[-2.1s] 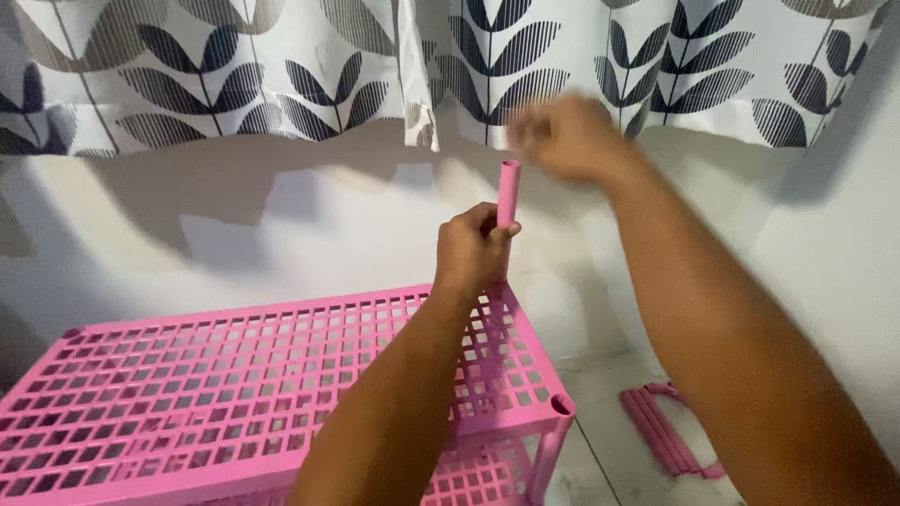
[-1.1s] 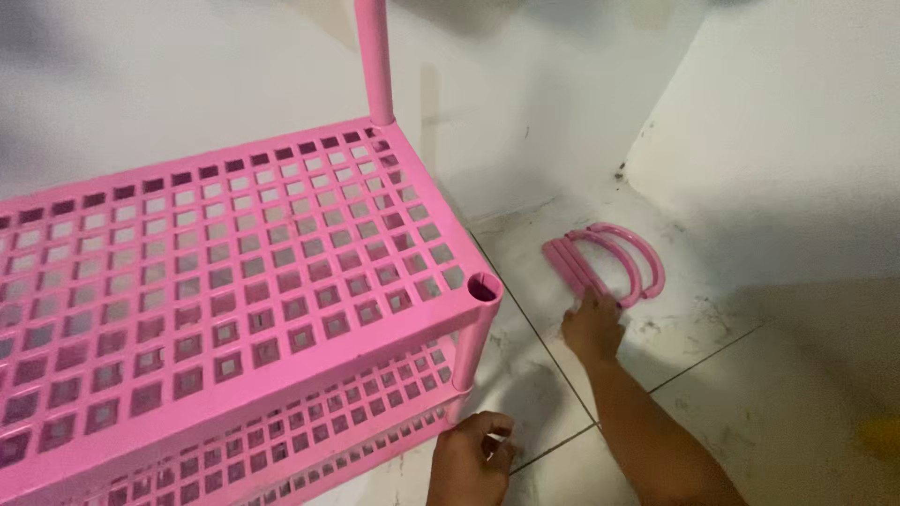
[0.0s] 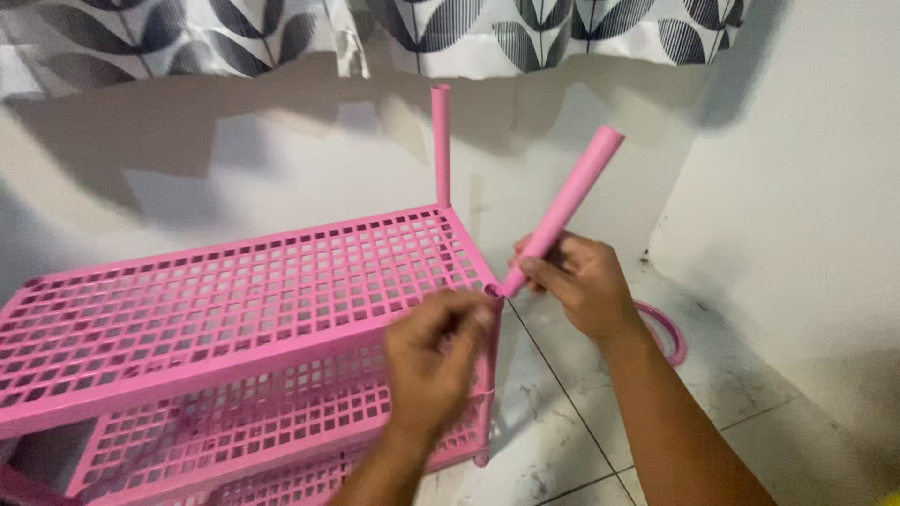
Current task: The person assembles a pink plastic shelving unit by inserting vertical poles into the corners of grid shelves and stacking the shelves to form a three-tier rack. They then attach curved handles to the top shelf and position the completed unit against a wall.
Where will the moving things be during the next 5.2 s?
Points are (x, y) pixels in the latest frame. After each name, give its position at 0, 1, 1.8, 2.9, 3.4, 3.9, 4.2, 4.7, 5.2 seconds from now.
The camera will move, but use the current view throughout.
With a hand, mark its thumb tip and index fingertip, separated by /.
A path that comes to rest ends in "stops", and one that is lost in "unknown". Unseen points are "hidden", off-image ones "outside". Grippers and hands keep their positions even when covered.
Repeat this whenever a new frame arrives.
pink plastic pole: (562, 211) (509, 258) (524, 231) stops
pink plastic pole: (593, 331) (593, 331) (593, 331) (561, 428) (529, 483) outside outside outside outside
pink plastic pole: hidden hidden hidden (549, 447) (515, 496) (472, 499) (404, 475) outside outside
pink curved handle: (637, 310) (637, 310) (637, 310) (653, 314) (621, 365) (563, 469) outside hidden hidden
pink curved handle: (669, 326) (669, 326) (669, 326) (677, 311) (634, 367) (592, 469) outside hidden hidden
left hand: (484, 317)/(489, 308) (526, 245)/(501, 235) (486, 445)/(482, 431) (568, 449)/(570, 452) outside (498, 502)/outside (428, 500)/(446, 482) outside outside
right hand: (527, 266)/(520, 255) (459, 126)/(459, 139) (580, 347)/(595, 334) (640, 349)/(656, 340) (620, 419)/(636, 424) outside (496, 482)/(489, 463) outside outside

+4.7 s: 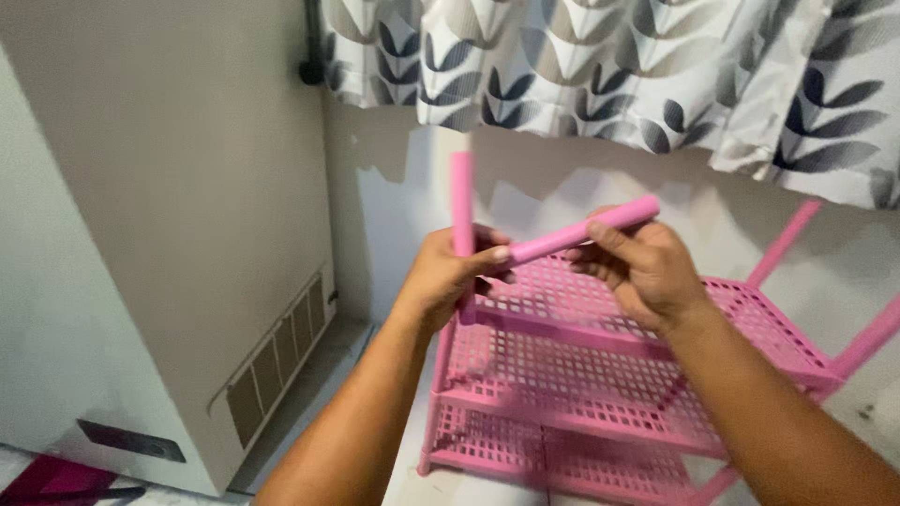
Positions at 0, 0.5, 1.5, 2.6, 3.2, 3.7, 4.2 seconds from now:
pink plastic pole: (579, 233) (505, 217) (465, 173) (448, 167) stops
pink plastic pole: (463, 236) (411, 235) (413, 227) (501, 211) (469, 227) (461, 234) (461, 247)
left hand: (510, 254)/(510, 244) (451, 233)/(449, 226) (440, 226)/(434, 219) (460, 252)/(460, 206) (435, 234)/(443, 215) (466, 265)/(458, 252) (476, 264)/(458, 227)
right hand: (607, 225)/(592, 221) (533, 219)/(524, 210) (474, 198)/(476, 195) (537, 195)/(535, 184) (465, 205)/(476, 195) (446, 131)/(454, 108) (416, 165)/(422, 179)

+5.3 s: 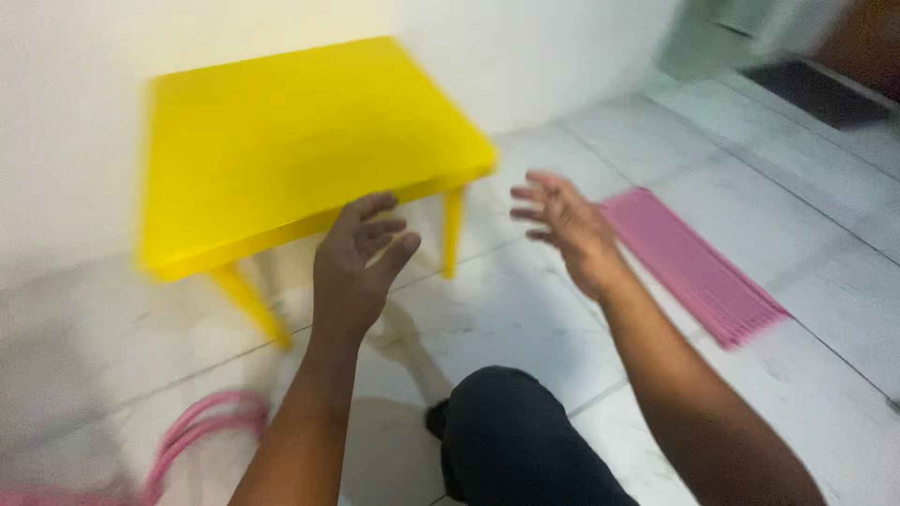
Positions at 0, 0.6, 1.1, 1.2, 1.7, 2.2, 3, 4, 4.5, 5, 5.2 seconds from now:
pink grid shelf panel: (682, 264) (682, 264) (687, 345) (679, 342) (679, 212) (363, 124) hidden hidden hidden hidden hidden
left hand: (411, 241)/(387, 203) (599, 335)/(589, 313) (558, 302)/(542, 270) (553, 297)/(541, 280) (513, 184)/(510, 155) (61, 303)/outside unknown
right hand: (551, 198)/(527, 178) (734, 463)/(744, 476) outside outside (738, 382)/(741, 365) (538, 159)/(525, 135) outside unknown

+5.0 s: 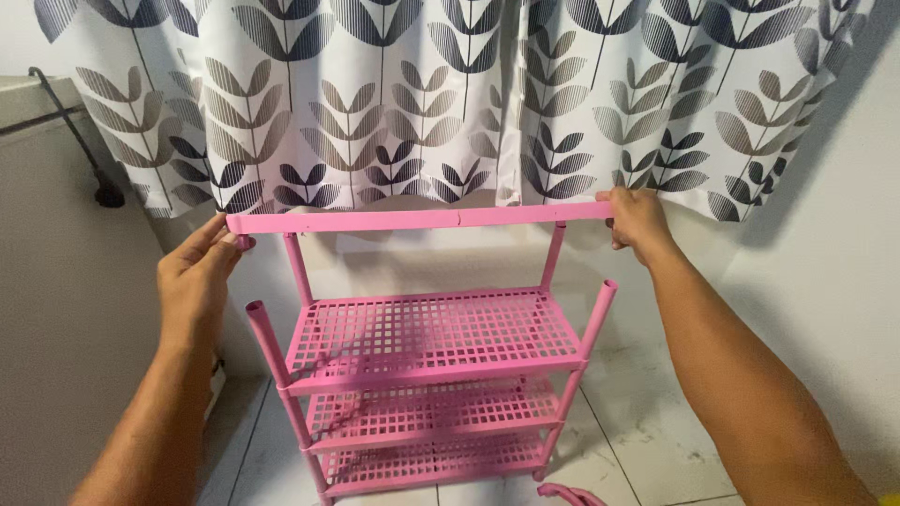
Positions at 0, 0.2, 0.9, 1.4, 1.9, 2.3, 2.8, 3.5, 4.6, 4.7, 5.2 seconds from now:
pink grid shelf panel: (429, 218) (429, 218) (452, 238) (456, 244) (434, 241) (434, 244) (429, 245) (446, 246) stops
left hand: (230, 236)/(228, 213) (239, 242)/(237, 219) (243, 288)/(257, 272) (266, 279)/(270, 278) (260, 277)/(260, 277) (259, 279)/(258, 280) (260, 279)/(260, 279) (535, 281)/(542, 257) (351, 284)/(338, 254) (331, 295)/(318, 264) (252, 316)/(239, 272)
right hand: (619, 192)/(599, 200) (619, 198)/(599, 203) (610, 237)/(601, 229) (603, 232)/(594, 225) (608, 282)/(623, 240) (607, 273)/(620, 242) (630, 237)/(623, 227) (549, 169)/(546, 169) (379, 233)/(371, 216) (319, 221)/(317, 210) (267, 231)/(269, 203)

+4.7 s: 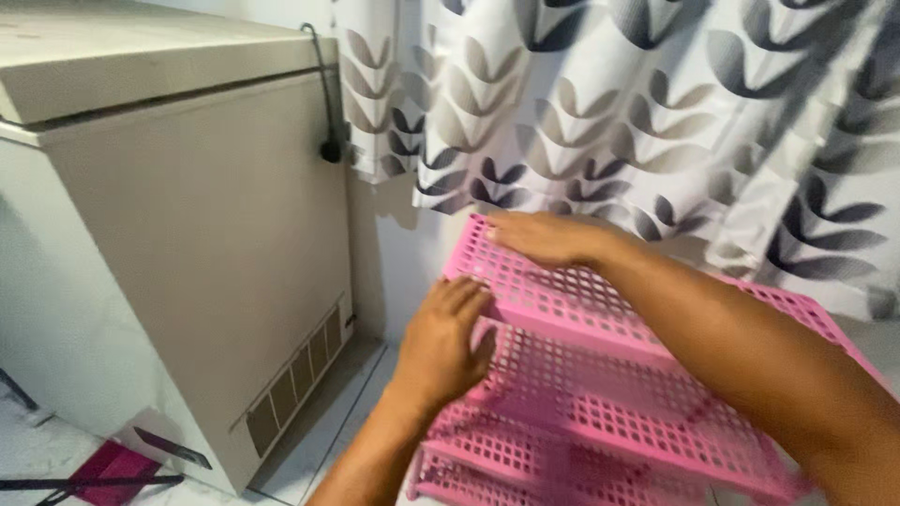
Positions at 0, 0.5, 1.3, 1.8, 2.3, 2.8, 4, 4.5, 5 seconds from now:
pink curved handle: outside outside outside outside outside (561, 217) (440, 204) (448, 207) (507, 195)
left hand: (492, 329)/(490, 289) (406, 326)/(408, 273) outside outside outside (426, 370)/(432, 361) (463, 259)/(452, 242) (463, 270)/(450, 251) (488, 335)/(470, 313)
right hand: (494, 227)/(491, 210) (441, 226)/(449, 191) outside outside outside (551, 204)/(548, 209) (465, 140)/(498, 163) (446, 144)/(466, 158) (547, 427)/(545, 392)

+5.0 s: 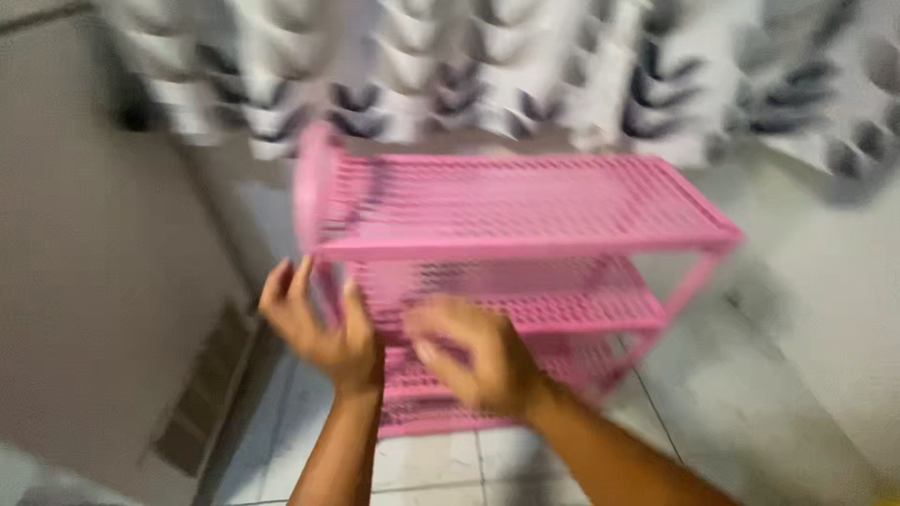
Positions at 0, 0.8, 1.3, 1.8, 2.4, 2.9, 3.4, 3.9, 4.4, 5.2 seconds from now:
pink plastic shelving rack: (513, 316) (513, 316) (513, 316) (513, 316) (513, 316) (513, 316) (513, 316) (513, 316) (497, 305) (511, 349)
pink plastic pole: (689, 287) (689, 287) (689, 287) (689, 287) (689, 287) (689, 287) (689, 287) (689, 287) (689, 287) (775, 307)
pink plastic pole: (391, 303) (391, 303) (391, 303) (391, 303) (391, 303) (391, 303) (391, 303) (391, 303) (391, 303) (295, 367)
pink grid shelf panel: (513, 201) (513, 201) (513, 201) (513, 201) (513, 201) (513, 201) (513, 201) (513, 201) (513, 201) (512, 175)
pink curved handle: (312, 169) (312, 169) (312, 169) (312, 169) (312, 169) (312, 169) (312, 169) (312, 169) (312, 169) (229, 101)
pink curved handle: hidden (639, 477) (891, 272) (764, 127) (742, 118) (740, 125) (748, 145) (747, 138) (747, 138) (886, 126)
left hand: (357, 287)/(328, 271) (607, 505)/(609, 493) (636, 403)/(634, 389) (704, 290)/(709, 275) (695, 226)/(701, 210) (679, 229)/(688, 219) (675, 239)/(693, 225) (637, 260)/(650, 239) (350, 312)/(346, 296) (287, 352)/(298, 351)
right hand: (440, 352)/(432, 321) outside (848, 292)/outside (747, 120)/(738, 102) (725, 116)/(721, 110) (718, 125)/(712, 113) (716, 98)/(731, 83) (742, 166)/(714, 161) (640, 313)/(635, 307) (708, 370)/(704, 362)

